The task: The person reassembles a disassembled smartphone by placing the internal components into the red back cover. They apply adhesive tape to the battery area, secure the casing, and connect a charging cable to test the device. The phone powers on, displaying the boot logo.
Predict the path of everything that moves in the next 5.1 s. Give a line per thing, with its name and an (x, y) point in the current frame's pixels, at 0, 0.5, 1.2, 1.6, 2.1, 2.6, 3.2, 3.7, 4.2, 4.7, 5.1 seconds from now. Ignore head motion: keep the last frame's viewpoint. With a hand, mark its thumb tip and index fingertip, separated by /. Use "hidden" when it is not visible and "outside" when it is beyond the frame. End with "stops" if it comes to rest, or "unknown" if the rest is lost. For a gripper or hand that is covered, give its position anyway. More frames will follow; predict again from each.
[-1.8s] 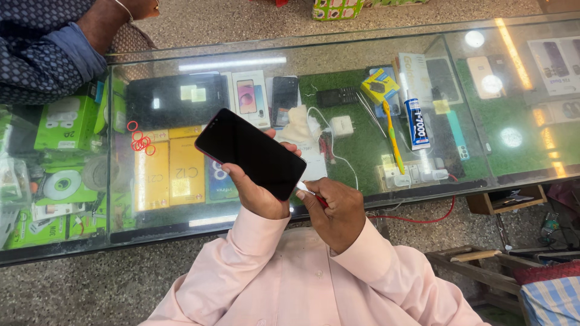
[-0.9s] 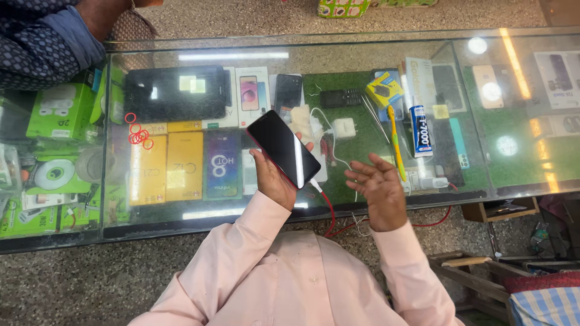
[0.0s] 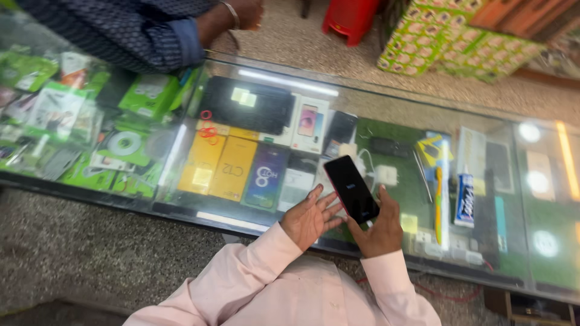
left hand: (309, 195)/(323, 183) (200, 202)/(229, 183) (275, 208)/(305, 201) (269, 205)/(302, 197) (275, 201)/(304, 194) (270, 202)/(300, 194) (269, 202)/(299, 195) (267, 203)/(297, 194) (271, 204)/(300, 194) (255, 184)/(251, 176) (329, 223)/(329, 208)
right hand: (348, 218)/(384, 187) (492, 252)/(469, 233) (444, 259)/(408, 230) (444, 262)/(412, 229) (446, 260)/(414, 231) (445, 249)/(412, 226) (442, 246)/(409, 226) (439, 257)/(407, 229) (437, 256)/(404, 227) (369, 261)/(373, 246) (358, 225)/(390, 194)

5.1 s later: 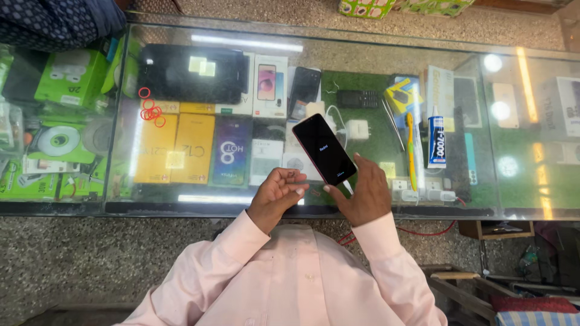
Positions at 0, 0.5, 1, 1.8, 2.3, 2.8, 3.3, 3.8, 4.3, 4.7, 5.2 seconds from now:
red smartphone: (324, 149) (322, 155) (291, 152) (212, 174) (158, 207) (157, 195) (252, 190) (298, 156) (314, 173) (308, 164) (303, 165)
red charging cable with white plug: (350, 190) (350, 190) (329, 206) (417, 224) stops
red rubber band: (159, 120) (159, 120) (159, 120) (159, 120) (159, 120) (188, 133) (254, 147) (340, 165) (311, 175) (314, 185) (316, 168)
left hand: (298, 192)/(297, 176) (304, 174)/(309, 163) (276, 145)/(308, 122) (186, 169)/(223, 143) (135, 206)/(164, 176) (144, 198)/(154, 154) (244, 203)/(277, 174) (315, 177)/(304, 143) (311, 183)/(308, 151) (316, 185)/(320, 164) (304, 173)/(308, 139)
right hand: (328, 189)/(358, 153) (319, 185)/(358, 143) (332, 201)/(322, 200) (353, 248)/(350, 238) (184, 146)/(176, 137) (183, 130)/(186, 131) (269, 164)/(271, 155) (329, 177)/(335, 137) (329, 194)/(313, 173) (330, 202)/(314, 206) (313, 168)/(324, 131)

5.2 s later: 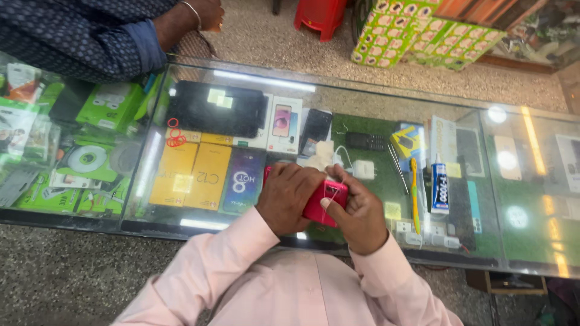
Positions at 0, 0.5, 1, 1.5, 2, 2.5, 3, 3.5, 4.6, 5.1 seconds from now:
red smartphone: (315, 197) (322, 215) (319, 207) (327, 218) (327, 197) (328, 182) (299, 179) (347, 197) (366, 216) (344, 217)
red rubber band: (328, 201) (335, 225) (331, 222) (336, 211) (342, 199) (328, 167) (299, 161) (327, 187) (338, 205) (312, 219)
red rubber band: (172, 122) (172, 122) (172, 122) (172, 122) (172, 122) (172, 122) (172, 122) (172, 122) hidden (278, 177)
left hand: (316, 205)/(322, 172) (324, 222)/(346, 183) (317, 206)/(341, 185) (338, 222)/(360, 207) (330, 214)/(340, 166) (327, 206)/(314, 157) (321, 188)/(312, 150) (260, 231)/(235, 166) (177, 126)/(173, 122) (276, 174)/(275, 171)
right hand: (326, 200)/(337, 166) (363, 185)/(348, 198) (336, 209)/(345, 199) (347, 214)/(358, 217) (349, 201)/(365, 190) (344, 202)/(343, 193) (342, 196)/(326, 186) (377, 207)/(372, 190) (395, 218)/(391, 203) (371, 215)/(369, 200)

